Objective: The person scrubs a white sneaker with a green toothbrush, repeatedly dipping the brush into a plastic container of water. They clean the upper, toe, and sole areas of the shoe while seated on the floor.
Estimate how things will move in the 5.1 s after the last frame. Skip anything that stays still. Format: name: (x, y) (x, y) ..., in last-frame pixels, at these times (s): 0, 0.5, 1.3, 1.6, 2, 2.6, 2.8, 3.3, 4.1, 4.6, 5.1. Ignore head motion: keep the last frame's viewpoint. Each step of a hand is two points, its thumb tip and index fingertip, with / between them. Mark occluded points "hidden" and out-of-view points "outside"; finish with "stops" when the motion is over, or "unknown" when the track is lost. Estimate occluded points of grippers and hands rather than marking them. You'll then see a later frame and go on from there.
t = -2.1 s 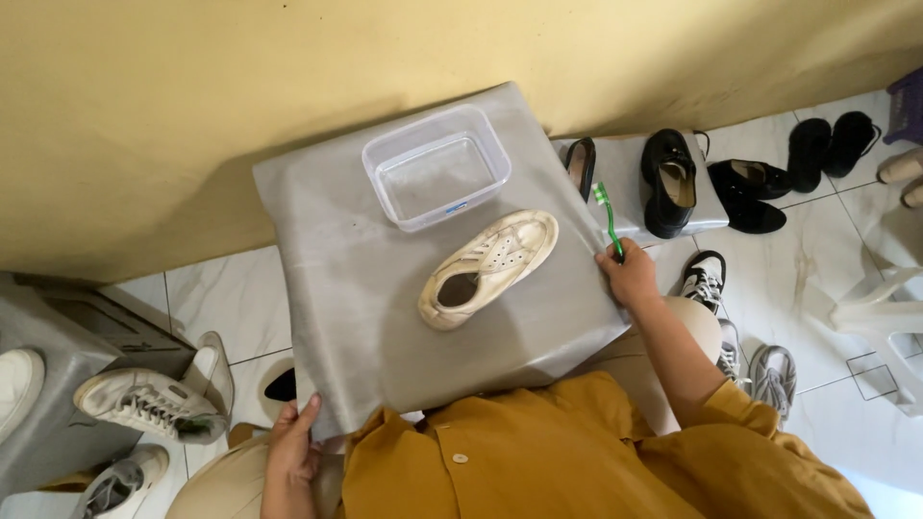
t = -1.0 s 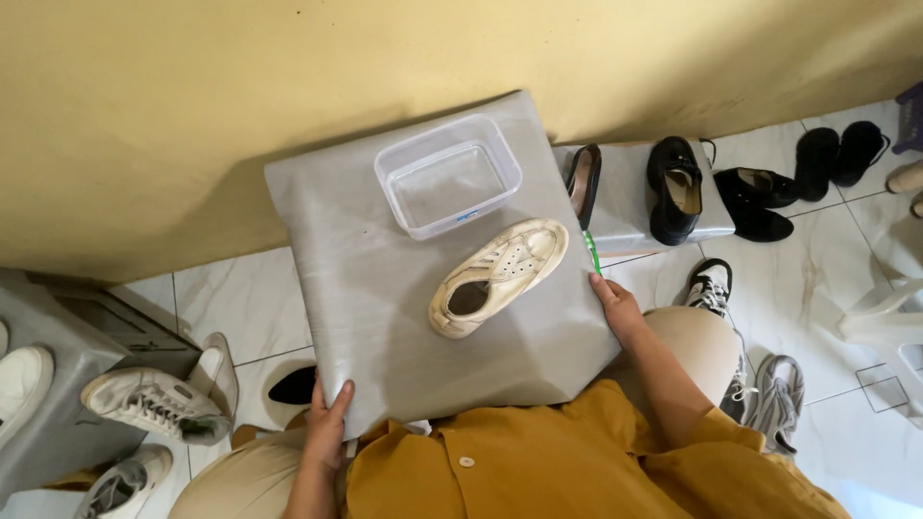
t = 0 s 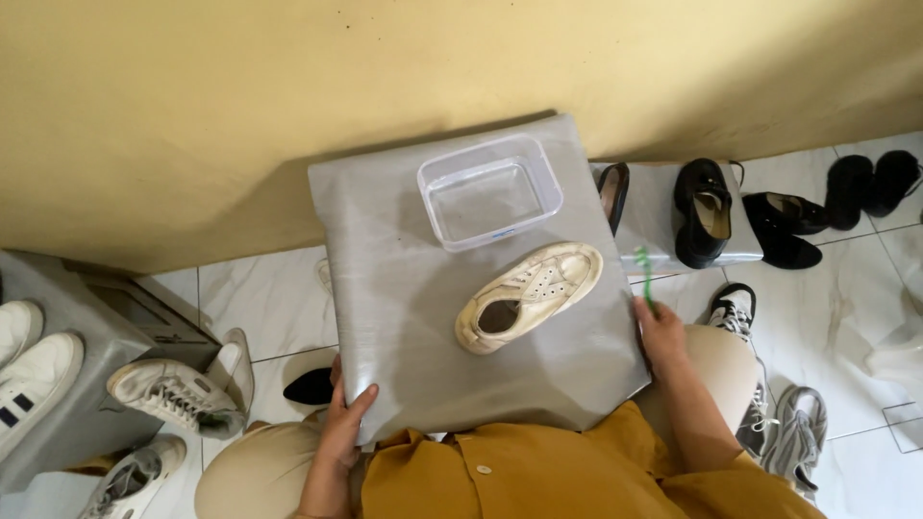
green toothbrush: (648, 283) (530, 300) (547, 304) (589, 297) (577, 303) (530, 319) (543, 305) (532, 309) (472, 209) (519, 236) (565, 302)
left hand: (373, 387)/(345, 362) (335, 456)/(305, 431) (329, 442)/(308, 424) (327, 446)/(307, 424) (322, 444)/(303, 423) (321, 443)/(302, 423) (320, 441)/(302, 422) (322, 439)/(305, 420) (323, 442)/(312, 422) (317, 443)/(308, 425) (316, 444)/(306, 426)
right hand: (639, 301)/(643, 304) (573, 347)/(551, 306) (582, 356)/(569, 318) (612, 345)/(599, 311) (602, 352)/(589, 317) (564, 355)/(546, 322) (575, 346)/(554, 312) (573, 339)/(546, 314) (493, 213)/(480, 213) (553, 255)/(538, 240) (590, 327)/(575, 308)

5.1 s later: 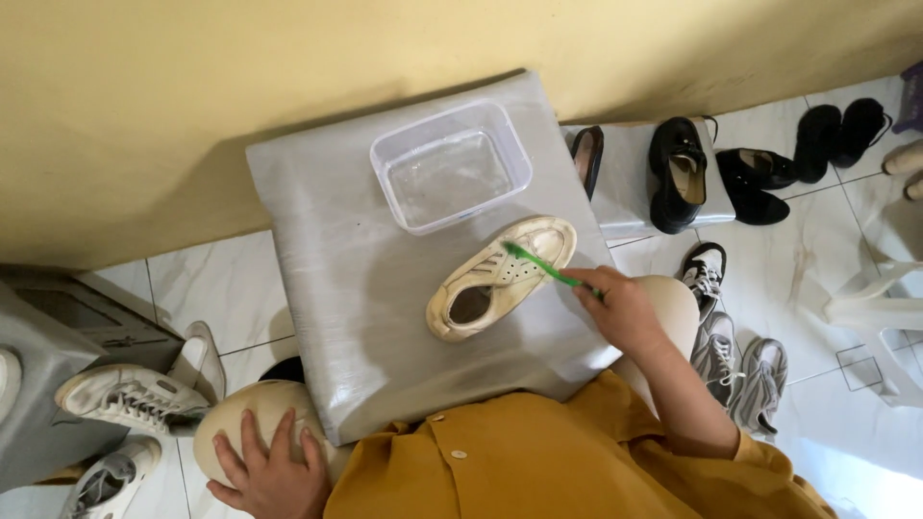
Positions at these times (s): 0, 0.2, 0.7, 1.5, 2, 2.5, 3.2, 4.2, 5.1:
green toothbrush: (548, 268) (507, 293) (540, 273) (546, 260) (534, 257) (525, 270) (512, 270) (532, 258) (549, 274)
right hand: (574, 292)/(559, 274) (544, 311)/(526, 293) (570, 295)/(553, 277) (589, 270)/(572, 260) (578, 267)/(562, 256) (569, 275)/(555, 265) (557, 277)/(539, 268) (576, 275)/(558, 262) (600, 306)/(578, 288)

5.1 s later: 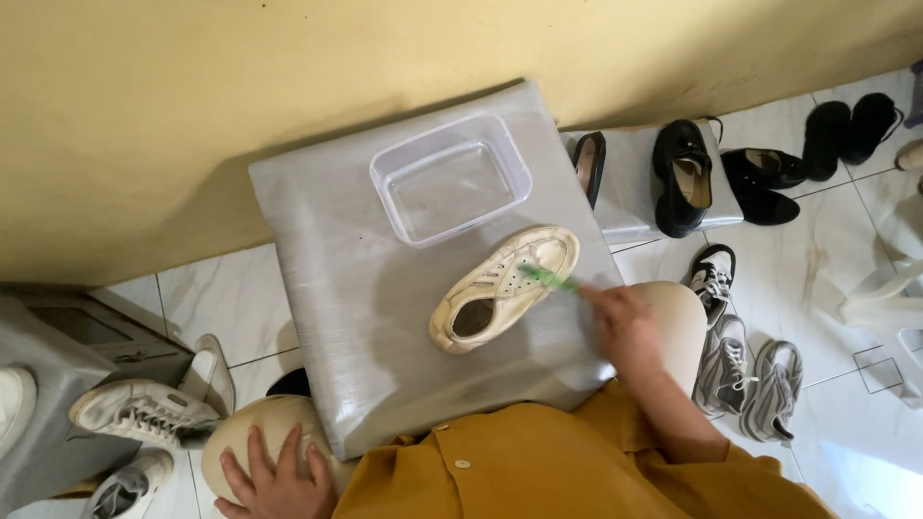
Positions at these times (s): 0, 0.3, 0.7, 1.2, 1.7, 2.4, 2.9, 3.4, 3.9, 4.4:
green toothbrush: (552, 280) (556, 289) (536, 321) (574, 283) (558, 262) (578, 248) (557, 260) (572, 251) (538, 293) (500, 329)
right hand: (604, 311)/(581, 293) (606, 314)/(588, 296) (597, 332)/(576, 314) (613, 312)/(596, 292) (594, 297)/(579, 277) (607, 284)/(596, 262) (578, 300)/(566, 276) (597, 289)/(591, 262) (574, 323)/(555, 296) (545, 349)/(523, 324)

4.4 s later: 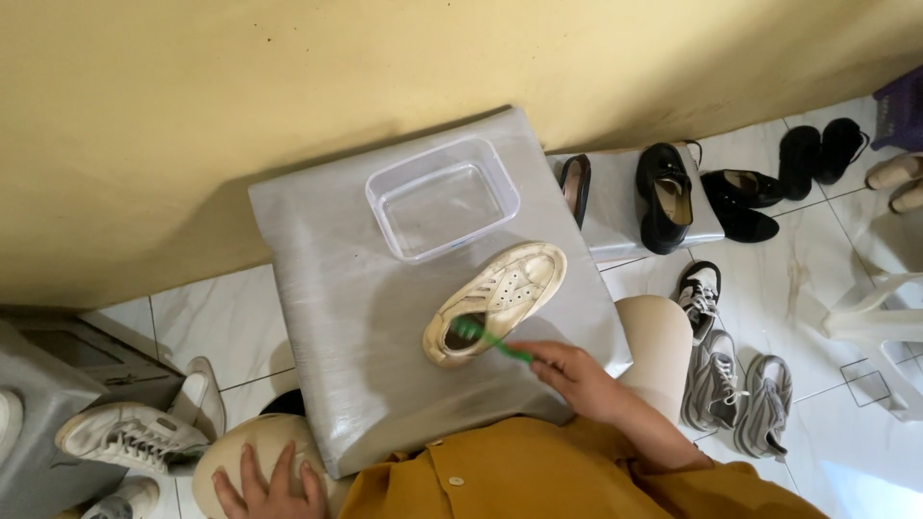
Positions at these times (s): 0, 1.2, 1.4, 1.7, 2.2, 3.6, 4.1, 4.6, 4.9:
green toothbrush: (492, 340) (552, 260) (486, 314) (544, 261) (508, 280) (559, 283) (565, 283) (549, 300) (526, 321)
right hand: (536, 360)/(514, 336) (575, 306)/(560, 273) (523, 346)/(511, 316) (566, 309)/(552, 277) (545, 330)/(521, 294) (582, 327)/(568, 296) (586, 330)/(573, 297) (588, 335)/(572, 307) (566, 346)/(545, 325)

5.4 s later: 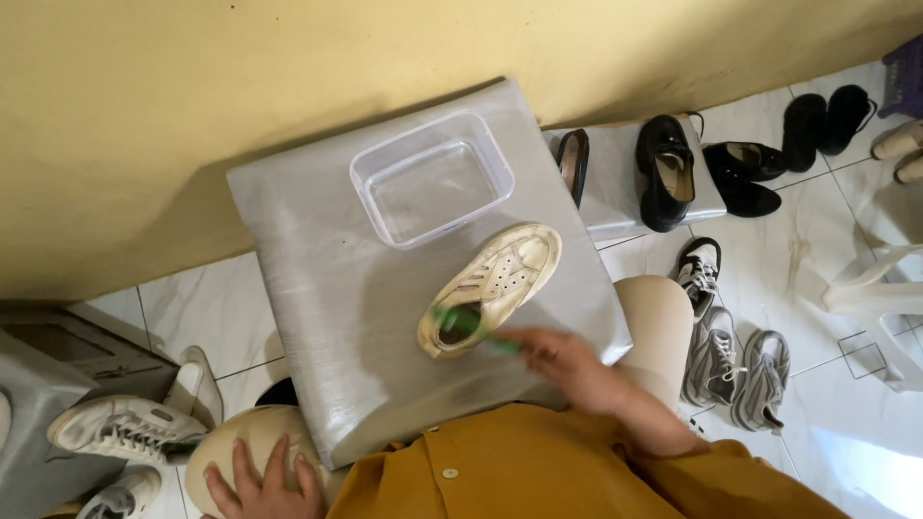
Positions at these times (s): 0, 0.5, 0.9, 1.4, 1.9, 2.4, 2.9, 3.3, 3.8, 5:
green toothbrush: (477, 332) (488, 322) (493, 354) (510, 353) (562, 273) (456, 156) (447, 177) (479, 158) (516, 185) (502, 293)
dirty white laceless sneaker: (490, 288) (490, 288) (490, 288) (494, 278) (464, 280) (475, 287) stops
left hand: (296, 457)/(281, 439) (301, 455)/(285, 436) (401, 386)/(367, 334) (465, 344)/(439, 283) (375, 324)/(390, 334) (254, 428)/(227, 418) (248, 409)/(222, 402) (258, 376)/(248, 396) (257, 365)/(252, 367) (252, 363)/(243, 360)
right hand: (527, 354)/(502, 332) (535, 350)/(511, 325) (538, 381)/(519, 352) (555, 376)/(530, 356) (595, 308)/(575, 278) (509, 180)/(483, 169) (490, 177)/(475, 176) (521, 185)/(505, 167) (552, 223)/(536, 195) (540, 339)/(522, 307)

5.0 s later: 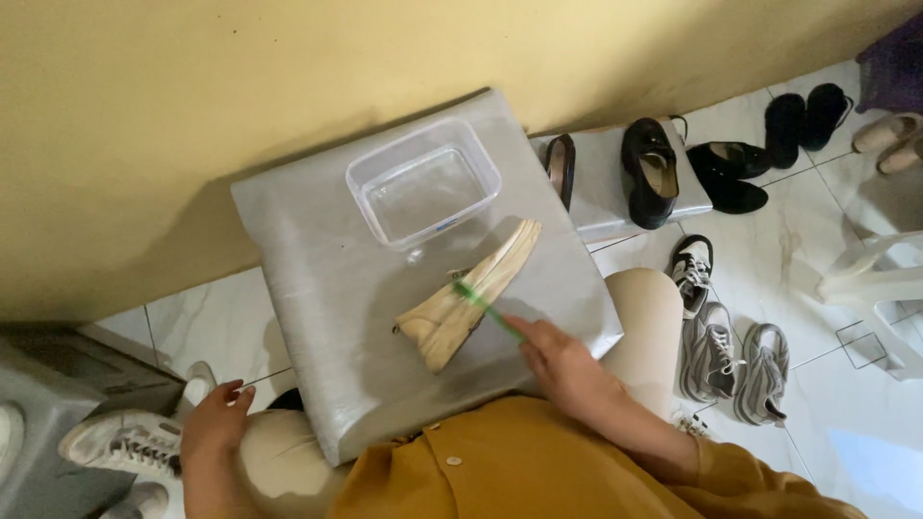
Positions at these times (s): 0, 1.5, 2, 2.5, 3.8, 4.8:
green toothbrush: (487, 308) (453, 348) (447, 353) (478, 319) (466, 312) (450, 333)
left hand: (248, 389)/(240, 387) (350, 368)/(324, 337) stops
right hand: (527, 352)/(508, 321) (500, 374)/(478, 345) (498, 373)/(473, 346) (518, 351)/(499, 321) (504, 347)/(482, 323) (493, 364)/(470, 339)

